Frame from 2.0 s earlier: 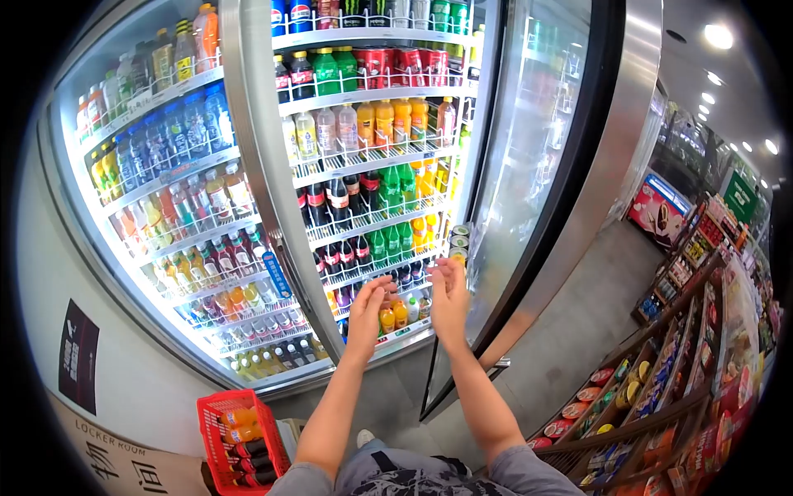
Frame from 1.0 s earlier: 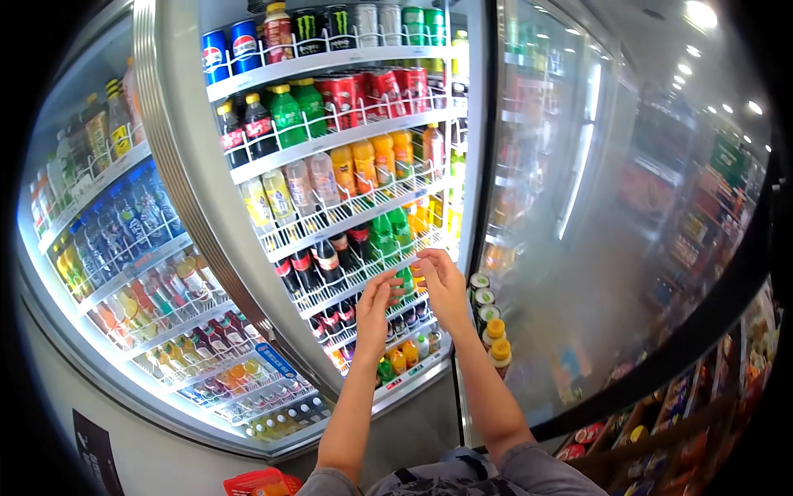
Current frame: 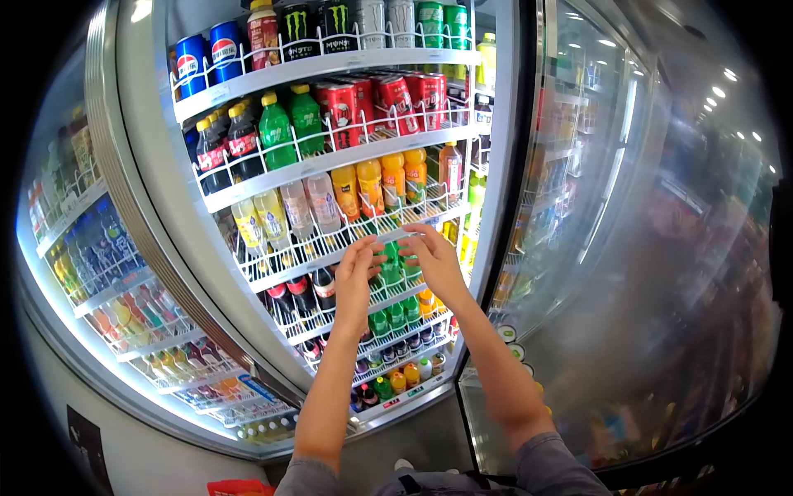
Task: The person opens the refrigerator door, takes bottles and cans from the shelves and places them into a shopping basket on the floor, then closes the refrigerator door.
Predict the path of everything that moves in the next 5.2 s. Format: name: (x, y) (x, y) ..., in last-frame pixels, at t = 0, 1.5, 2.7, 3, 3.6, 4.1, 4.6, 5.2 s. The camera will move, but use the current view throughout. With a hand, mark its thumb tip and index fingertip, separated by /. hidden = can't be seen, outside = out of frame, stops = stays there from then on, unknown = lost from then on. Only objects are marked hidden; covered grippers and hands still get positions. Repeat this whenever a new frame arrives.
red Coca-Cola can: (343, 115) (341, 111) (362, 287) (379, 315) (405, 411) (280, 484) outside outside
left hand: (367, 250)/(374, 239) (312, 86)/(329, 95) (369, 321)/(350, 290) (382, 346)/(369, 316) (406, 442)/(387, 403) outside/(275, 474) outside/(219, 495) outside
right hand: (412, 239)/(405, 229) (343, 112)/(360, 98) (367, 284)/(374, 266) (384, 335)/(398, 302) (413, 439)/(428, 393) outside/(292, 457) outside/(223, 480) outside/(185, 494)

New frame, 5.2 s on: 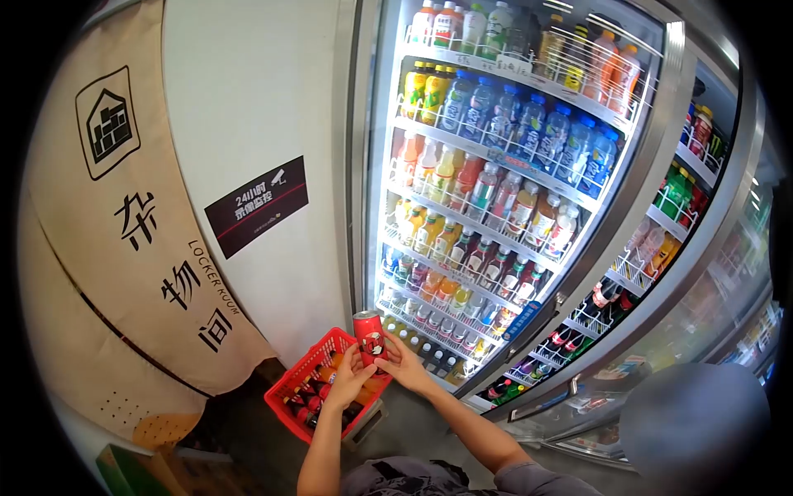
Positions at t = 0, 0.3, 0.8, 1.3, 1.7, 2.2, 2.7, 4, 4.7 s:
glass refrigerator door: (682, 310) (682, 310) (682, 310) (682, 310) (682, 310) (682, 310) (682, 310) (682, 310) (686, 290)
red Coca-Cola can: (369, 337) (338, 343) (305, 366) (320, 411) (315, 421) (310, 421) stops
left hand: (375, 366)/(359, 343) (347, 364)/(332, 346) (316, 376)/(302, 371) (326, 414)/(320, 414) (325, 426)/(316, 426) (320, 432)/(312, 429) (320, 399)/(314, 393) (539, 336)/(541, 324) (515, 345)/(519, 334)
right hand: (378, 362)/(383, 331) (349, 358)/(349, 333) (314, 369)/(307, 350) (322, 412)/(318, 401) (322, 426)/(318, 415) (318, 429)/(317, 411) (335, 387)/(335, 378) (574, 326)/(571, 325) (572, 312)/(563, 327)

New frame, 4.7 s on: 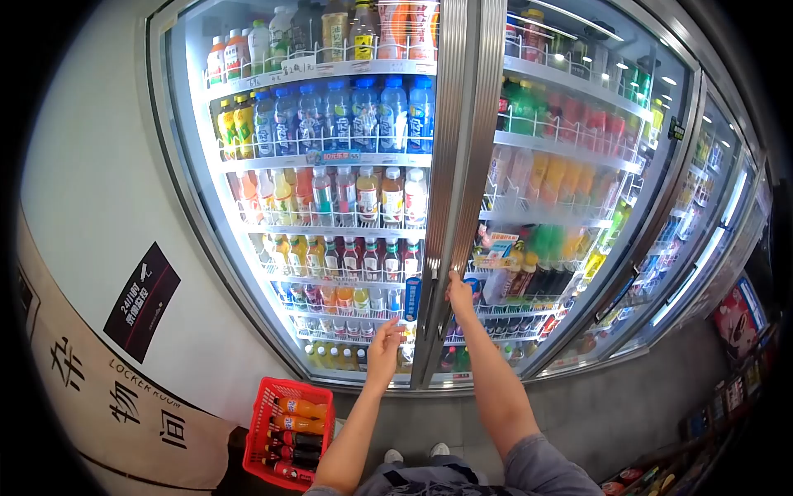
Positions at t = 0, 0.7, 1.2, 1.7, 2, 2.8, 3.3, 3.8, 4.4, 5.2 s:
glass refrigerator door: (558, 205) (569, 254) (601, 342) (664, 356) (683, 355) (707, 327) (715, 303) stops
left hand: (396, 334)/(397, 321) (427, 364)/(432, 352) (491, 439)/(496, 424) (570, 455)/(579, 442) (611, 444)/(620, 432) (597, 320)/(602, 309) (588, 263)/(591, 253) (615, 238)/(617, 228) (604, 174)/(605, 167) (590, 106)/(585, 104)
right hand: (452, 272)/(449, 290) (473, 325)/(465, 346) (539, 415)/(529, 427) (623, 456)/(612, 463) (652, 470)/(655, 470) (644, 298)/(669, 286) (617, 259)/(627, 247) (639, 241)/(639, 231) (636, 195)/(632, 189) (614, 124)/(614, 121)

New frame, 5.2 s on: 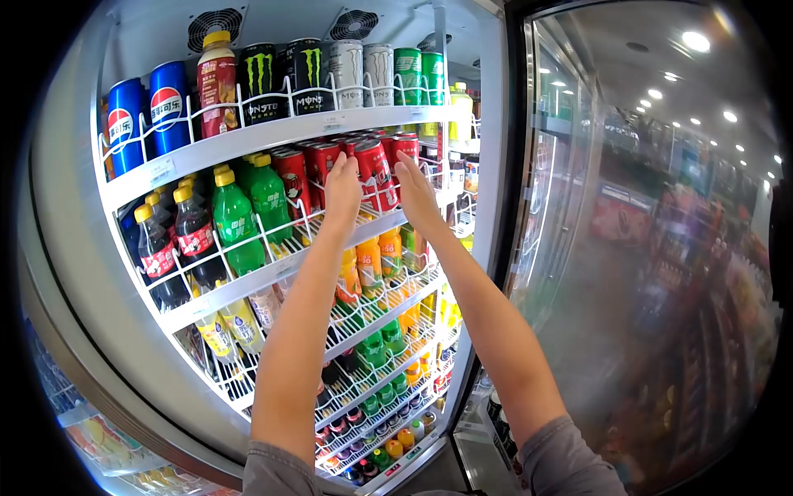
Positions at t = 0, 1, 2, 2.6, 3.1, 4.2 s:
red Coca-Cola can: (375, 175) (399, 158) (421, 309) (441, 419) outside hidden
left hand: (348, 154)/(343, 151) (373, 170)/(376, 155) (419, 340)/(403, 305) (451, 459)/(423, 425) outside unknown
right hand: (400, 164)/(400, 154) (387, 175)/(411, 155) (426, 341)/(442, 301) (463, 457)/(469, 409) outside unknown

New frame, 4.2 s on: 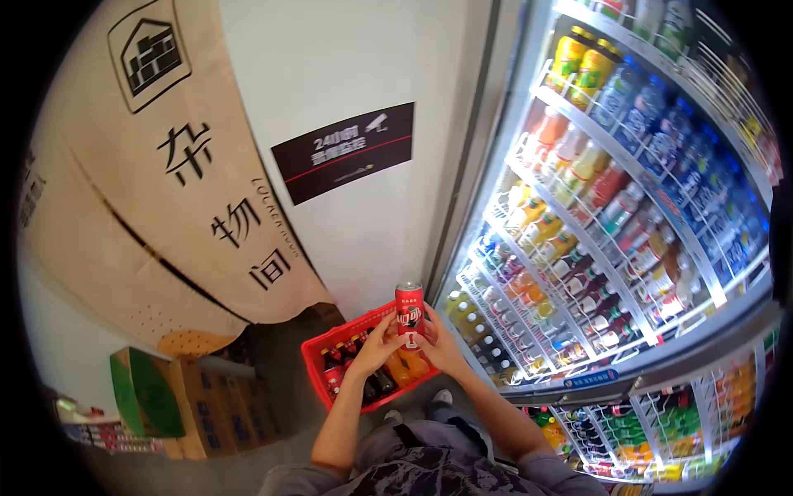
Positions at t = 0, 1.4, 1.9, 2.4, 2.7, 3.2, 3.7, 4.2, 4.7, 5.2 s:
glass refrigerator door: (721, 429) (721, 429) (721, 429) (721, 429) (721, 429) (721, 429) (721, 429) (715, 427) (692, 461) hidden
red Coca-Cola can: (410, 315) (354, 377) stops
left hand: (406, 338)/(399, 311) (356, 394)/(349, 385) (355, 373)/(355, 365) (481, 334)/(485, 317) (586, 356)/(592, 338) (619, 408)/(628, 394) (620, 410)/(629, 403) (581, 419)/(591, 417) (595, 443)/(603, 443) outside
right hand: (416, 336)/(426, 303) (360, 387)/(360, 367) (374, 371)/(377, 358) (509, 350)/(513, 333) (637, 390)/(645, 369) (651, 423)/(650, 421) (640, 406)/(633, 413) (638, 400)/(632, 405) (611, 455)/(605, 458) outside

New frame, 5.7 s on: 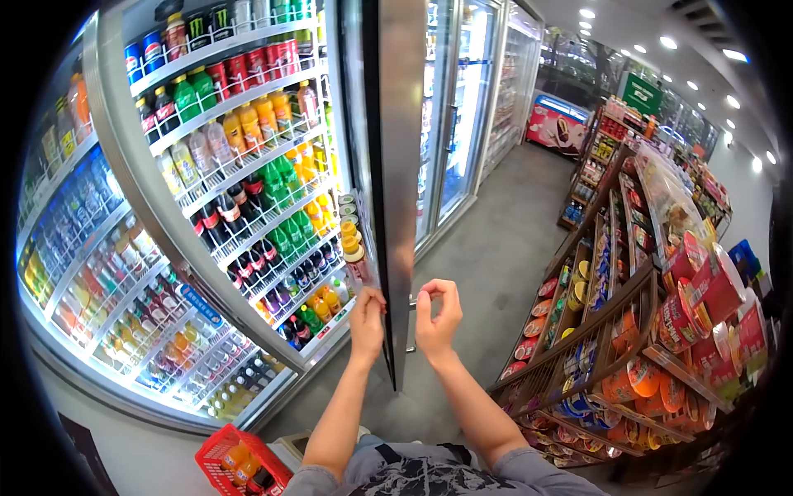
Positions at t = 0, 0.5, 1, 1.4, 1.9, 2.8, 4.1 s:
glass refrigerator door: (387, 180) (446, 154) (462, 144) (476, 118) stops
left hand: (375, 298)/(382, 303) (335, 259)/(346, 256) (263, 227)/(274, 223) (268, 181)/(276, 178) (274, 130)/(281, 126) (251, 49)/(264, 48) (279, 54)/(277, 40)
right hand: (424, 291)/(428, 287) (372, 209)/(381, 193) (318, 167)/(323, 154) (312, 129)/(315, 119) (299, 114)/(302, 113) (286, 44)/(285, 50) (291, 45)/(297, 40)

